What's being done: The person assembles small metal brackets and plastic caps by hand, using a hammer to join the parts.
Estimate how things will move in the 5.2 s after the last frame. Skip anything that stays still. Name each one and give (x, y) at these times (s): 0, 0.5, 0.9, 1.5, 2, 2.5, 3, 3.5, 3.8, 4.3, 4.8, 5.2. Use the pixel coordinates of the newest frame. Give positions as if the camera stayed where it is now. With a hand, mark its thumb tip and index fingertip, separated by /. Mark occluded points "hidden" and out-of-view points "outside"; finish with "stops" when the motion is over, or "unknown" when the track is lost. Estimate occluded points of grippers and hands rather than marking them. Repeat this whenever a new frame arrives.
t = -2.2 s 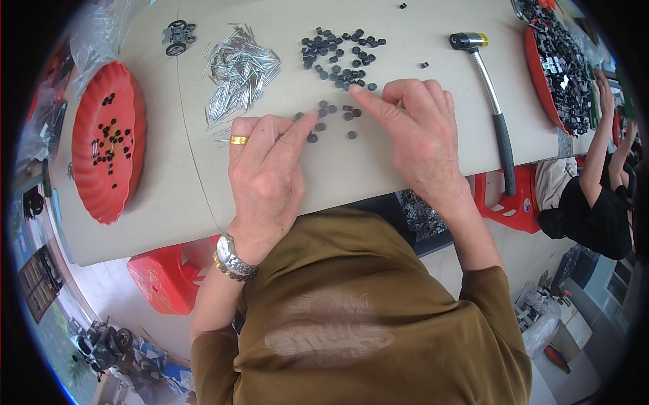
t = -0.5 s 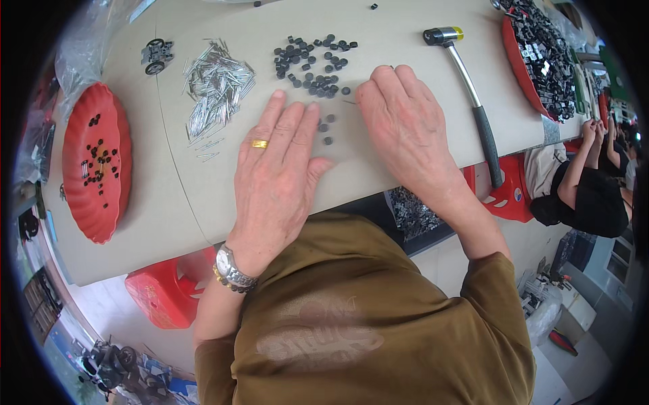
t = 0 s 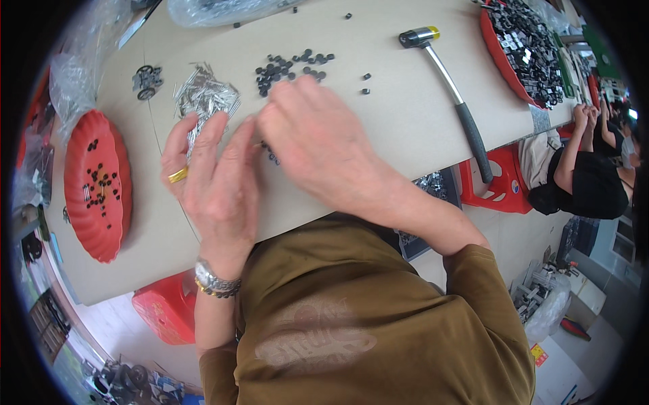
small black plastic cap: hidden hidden hidden hidden hidden hidden (315, 104) (333, 111) stops
left hand: (243, 149)/(247, 123) (185, 153)/(183, 137) (266, 163)/(260, 126) (287, 170)/(278, 124) (273, 168)/(273, 127) (269, 167)/(271, 134) (270, 162)/(268, 130) (268, 164)/(267, 131) (268, 164)/(270, 133) stops
right hand: (279, 141)/(277, 122) (363, 93)/(369, 89) (343, 123)/(347, 119) (343, 123)/(341, 116) (333, 103)/(335, 96) (335, 112)/(336, 109) (328, 101)/(325, 100) (349, 95)/(334, 87) (353, 103)/(336, 93) (325, 93)/(332, 91) (338, 88)/(340, 85) (350, 98)/(331, 91)

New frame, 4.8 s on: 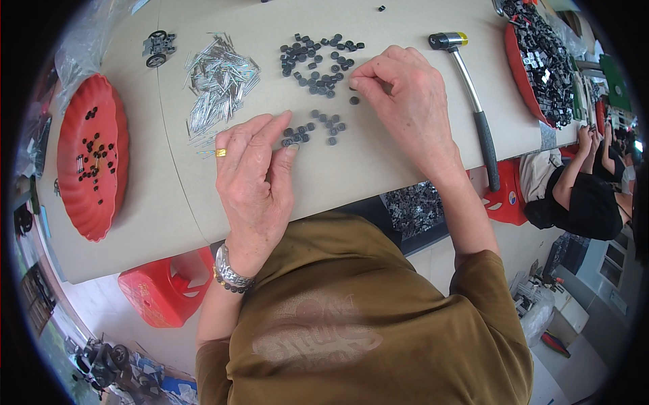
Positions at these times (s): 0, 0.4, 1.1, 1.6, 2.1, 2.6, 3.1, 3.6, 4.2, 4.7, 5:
left hand: (282, 149)/(287, 117) (282, 149)/(287, 118) (283, 150)/(286, 118) (286, 150)/(287, 118) (286, 149)/(287, 115) (297, 98)/(305, 87) (302, 102)/(310, 96) (303, 105)/(311, 96) (301, 106)/(311, 96) (287, 99)/(301, 88) (295, 101)/(306, 89)
right hand: (362, 78)/(363, 76) (374, 90)/(356, 81) (359, 82)/(356, 79) (357, 115)/(339, 92) (359, 131)/(348, 109) (361, 84)/(346, 71) (369, 99)/(351, 85) (377, 107)/(357, 84) (351, 92)/(344, 87) (360, 108)/(349, 105) (363, 104)/(351, 97)

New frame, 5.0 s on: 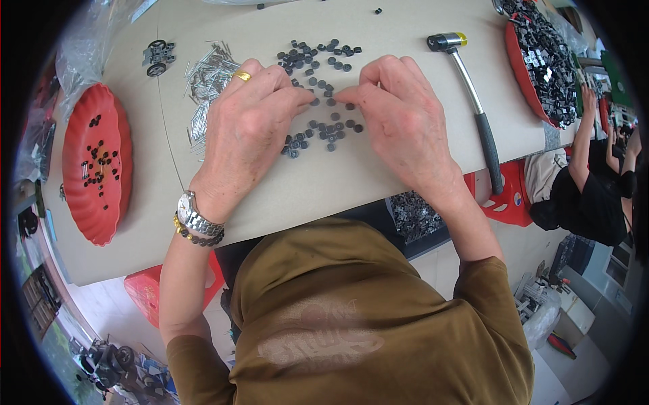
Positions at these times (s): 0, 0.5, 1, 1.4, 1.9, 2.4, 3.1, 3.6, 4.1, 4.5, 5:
left hand: (294, 108)/(303, 96) (304, 102)/(307, 98) (301, 102)/(301, 93) (296, 102)/(292, 91) (291, 109)/(284, 109) (290, 107)/(282, 107) (286, 91)/(282, 87) (280, 93)/(276, 91) (277, 96)/(273, 96) (272, 97)/(272, 97) (267, 104)/(269, 103)
right hand: (361, 109)/(349, 103) (343, 98)/(340, 96) (343, 108)/(346, 103) (341, 102)/(341, 97) (342, 95)/(342, 93) (330, 98)/(328, 95) (329, 85)/(328, 86) (342, 78)/(342, 75) (354, 78)/(349, 76) (350, 78)/(350, 72) (337, 89)/(337, 92)

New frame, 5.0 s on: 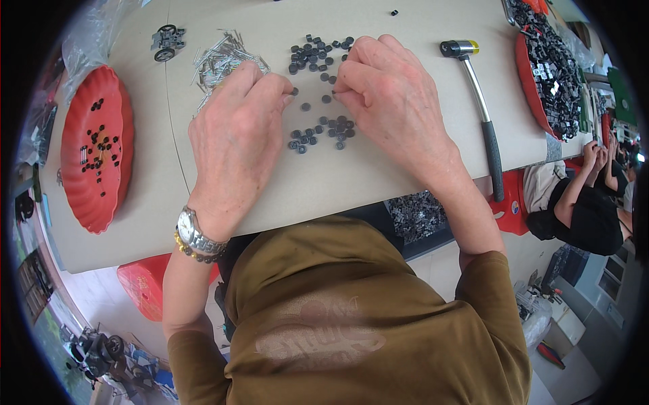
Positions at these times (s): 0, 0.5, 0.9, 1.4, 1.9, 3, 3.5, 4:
left hand: (278, 97)/(280, 96) (264, 126)/(279, 108) (260, 131)/(285, 87) (258, 167)/(281, 133) (269, 165)/(282, 145) stops
right hand: (349, 86)/(349, 90) (383, 73)/(380, 66) (367, 80)/(363, 78) (371, 80)/(364, 82) (349, 74)/(348, 72) (346, 75)/(351, 74) (331, 73)/(333, 71) (324, 79)/(329, 82)

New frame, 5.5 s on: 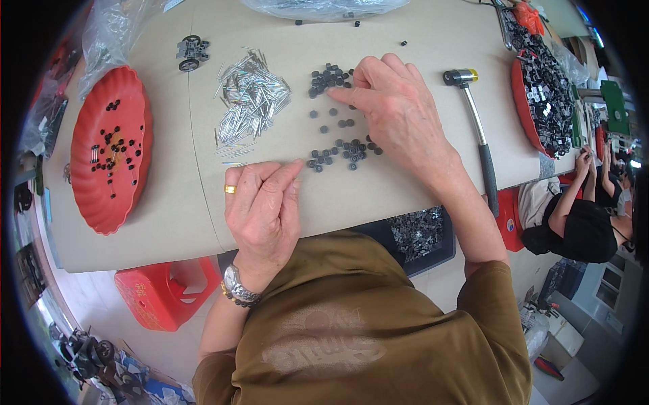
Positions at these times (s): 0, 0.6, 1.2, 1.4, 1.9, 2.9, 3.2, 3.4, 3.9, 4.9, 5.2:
small black plastic cap: hidden hidden (416, 107) (416, 107) (416, 107) (416, 107) (416, 107) (414, 115) (392, 140) (387, 129) (387, 129)
small black plastic cap: hidden hidden hidden (407, 116) (407, 116) (379, 137) stops
small black plastic cap: hidden hidden hidden hidden hidden hidden hidden hidden (369, 92) (371, 94) (368, 118)
left hand: (288, 180)/(295, 164) (299, 166)/(300, 125) (332, 168)/(310, 105) (329, 181)/(316, 117) (319, 198)/(297, 135) (307, 194)/(285, 155) (307, 194)/(287, 156) unknown
right hand: (362, 108)/(336, 95) (389, 125)/(375, 93) (352, 212)/(352, 104) unknown

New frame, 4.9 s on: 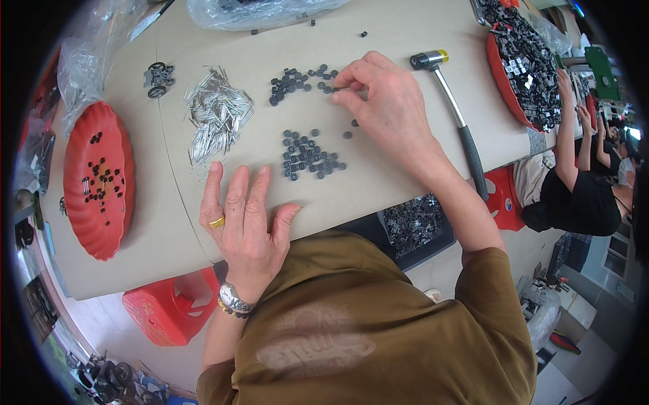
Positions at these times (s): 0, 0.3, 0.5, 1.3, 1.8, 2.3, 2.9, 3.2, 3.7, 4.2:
small black plastic cap: (335, 92) (334, 117) (333, 127) (333, 127) (333, 127) (333, 127) (333, 127) (333, 127) hidden hidden
right hand: (341, 92)/(346, 89) (344, 111)/(345, 110) (338, 104)/(340, 99) (344, 81)/(341, 81) (348, 94)/(348, 92) (351, 101)/(352, 95) (358, 92)/(354, 94) (368, 101)/(352, 91) (352, 151)/(328, 123) (354, 73)/(353, 67)

